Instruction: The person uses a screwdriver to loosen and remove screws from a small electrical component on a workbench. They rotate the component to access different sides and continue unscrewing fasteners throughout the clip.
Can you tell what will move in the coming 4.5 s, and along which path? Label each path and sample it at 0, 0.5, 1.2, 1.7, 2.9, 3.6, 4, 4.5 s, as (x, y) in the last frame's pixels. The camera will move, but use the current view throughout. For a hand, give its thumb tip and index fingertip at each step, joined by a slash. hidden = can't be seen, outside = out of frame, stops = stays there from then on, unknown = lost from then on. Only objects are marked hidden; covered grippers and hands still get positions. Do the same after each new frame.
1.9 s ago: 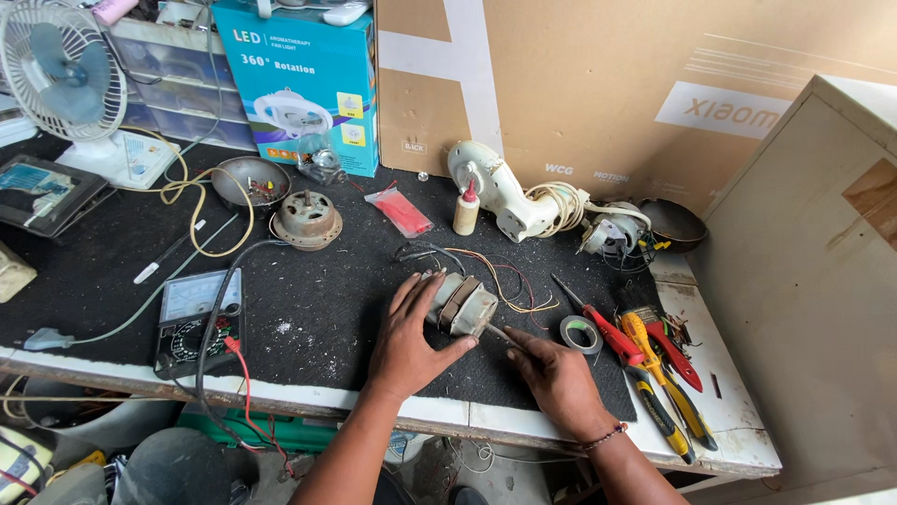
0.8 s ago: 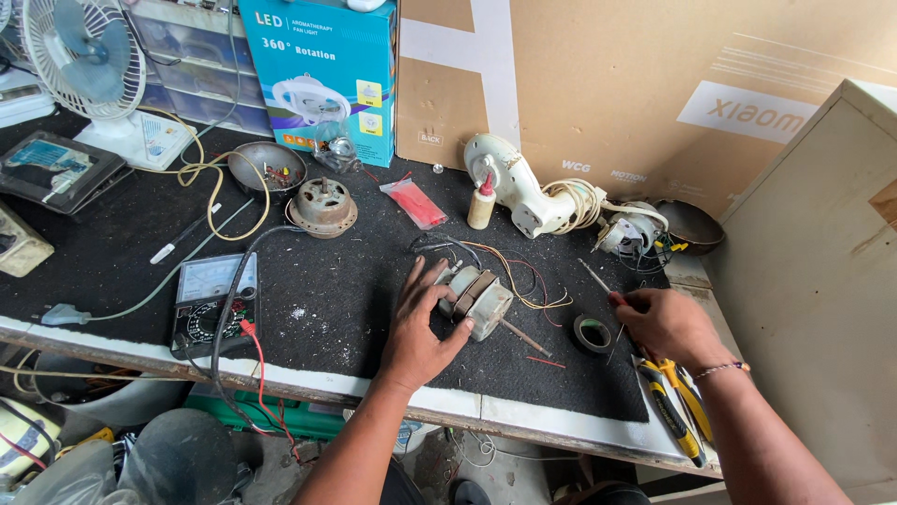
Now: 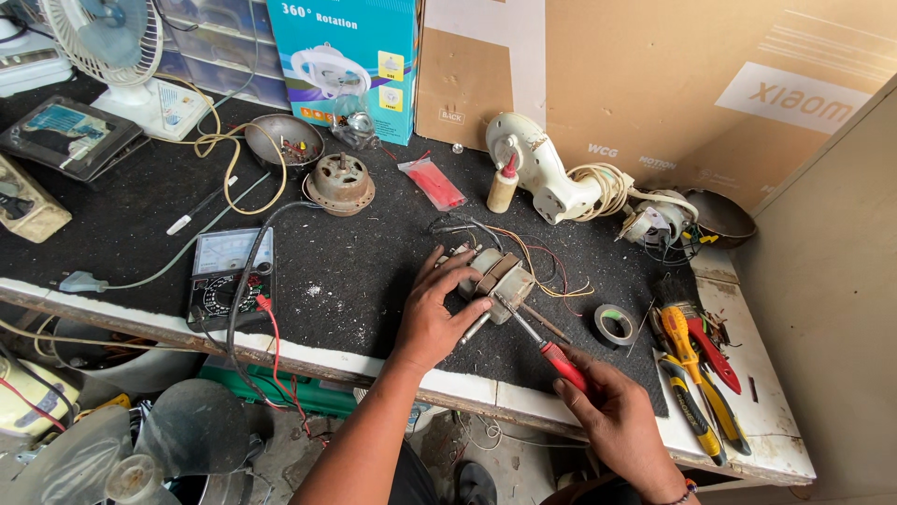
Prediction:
red-handled screwdriver: (551, 351) (553, 351) (549, 351) (553, 343) (565, 335) stops
left hand: (489, 300)/(479, 281) (489, 302)/(479, 282) (485, 305)/(476, 289) (485, 305)/(476, 287) (473, 289)/(482, 280) stops
right hand: (559, 387)/(558, 350) (564, 385)/(562, 345) (557, 376)/(545, 347) (567, 366)/(553, 330) (586, 357)/(585, 332) (590, 363)/(586, 340) (598, 350)/(583, 356) (590, 358)/(581, 344)

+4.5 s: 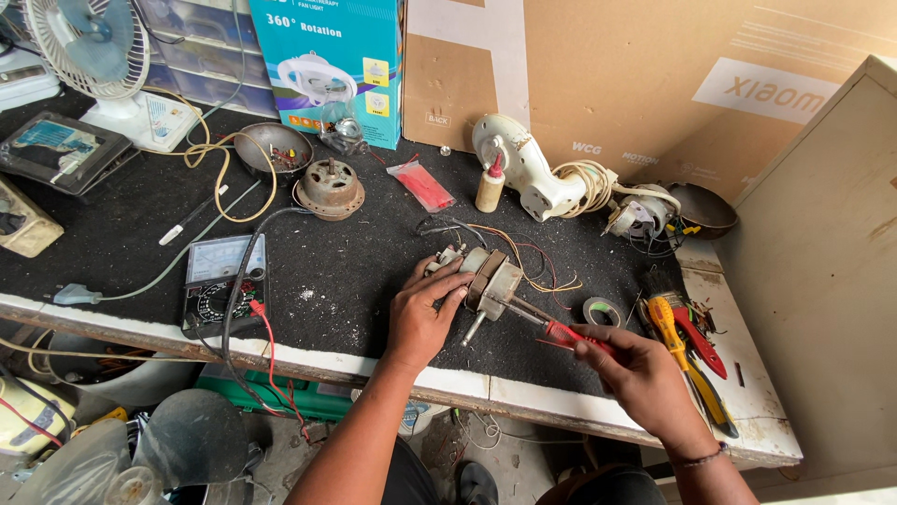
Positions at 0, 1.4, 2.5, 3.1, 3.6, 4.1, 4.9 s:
red-handled screwdriver: (555, 328) (551, 336) (600, 306) (538, 297) (516, 289) (520, 291) (509, 301)
left hand: (463, 286)/(472, 274) (461, 287)/(472, 279) (458, 289)/(463, 286) (462, 291)/(467, 287) (465, 292)/(471, 287) stops
right hand: (578, 349)/(569, 336) (576, 353)/(564, 338) (621, 338)/(612, 320) (520, 319)/(521, 306) (486, 311)/(510, 270) (489, 315)/(511, 283) (493, 304)/(500, 291)

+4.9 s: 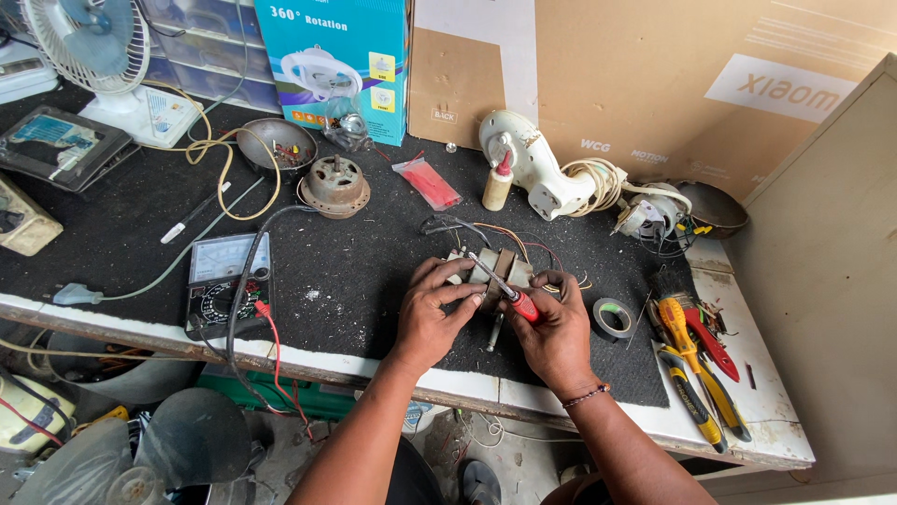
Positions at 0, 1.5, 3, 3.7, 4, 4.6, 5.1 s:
red-handled screwdriver: (520, 302) (538, 278) (570, 370) (550, 361) stops
left hand: (479, 294)/(486, 288) (419, 297)/(421, 286) (516, 311)/(486, 280) (508, 316)/(484, 282) stops
right hand: (503, 304)/(511, 292) (516, 299)/(535, 272) (575, 398)/(567, 363) (551, 388)/(546, 358) (550, 388)/(544, 360) (580, 388)/(549, 360) (567, 377)/(552, 368)

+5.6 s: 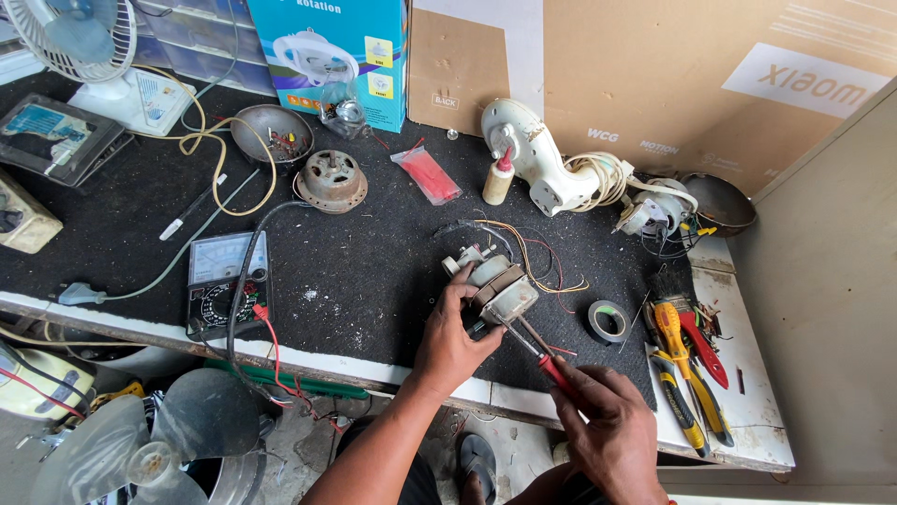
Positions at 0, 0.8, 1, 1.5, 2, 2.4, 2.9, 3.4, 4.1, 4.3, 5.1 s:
red-handled screwdriver: (548, 363) (544, 367) (546, 364) (550, 362) (550, 363) (548, 364) (548, 365) (551, 363) (588, 311) (547, 288) (539, 284)
left hand: (503, 328)/(476, 296) (498, 326)/(476, 296) (501, 326)/(477, 297) (503, 327)/(477, 297) (502, 328)/(475, 299) (501, 327)/(474, 298) (500, 327)/(475, 298) (502, 329)/(475, 299) (507, 329)/(476, 296) (488, 325)/(478, 291) (483, 313)/(498, 306)
right hand: (557, 392)/(557, 362) (557, 388)/(548, 374) (552, 393)/(560, 352) (559, 391)/(559, 361) (562, 394)/(559, 362) (556, 392)/(564, 349) (554, 392)/(560, 356) (559, 394)/(561, 358) (554, 357)/(567, 306) (507, 333)/(527, 288) (518, 323)/(519, 291)

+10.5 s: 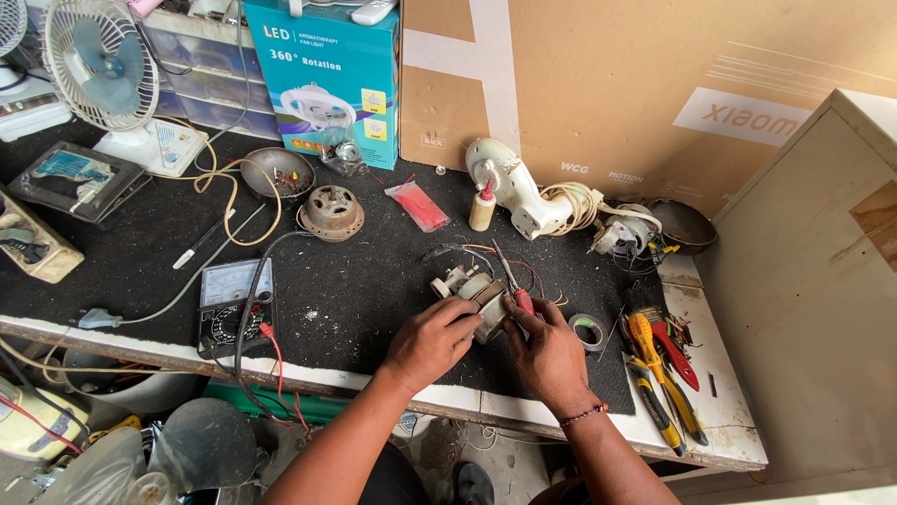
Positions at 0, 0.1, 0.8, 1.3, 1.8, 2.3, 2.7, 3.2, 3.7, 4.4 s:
red-handled screwdriver: (521, 297) (521, 298) (538, 303) (536, 383) (531, 381) (529, 381) (534, 376) stops
right hand: (508, 325)/(503, 302) (508, 325)/(503, 302) (533, 343)/(524, 300) (542, 411)/(540, 380) (535, 409)/(533, 378) (538, 405)/(528, 382) (541, 401)/(539, 376) (538, 401)/(539, 374) (541, 397)/(541, 375) (541, 406)/(547, 365)

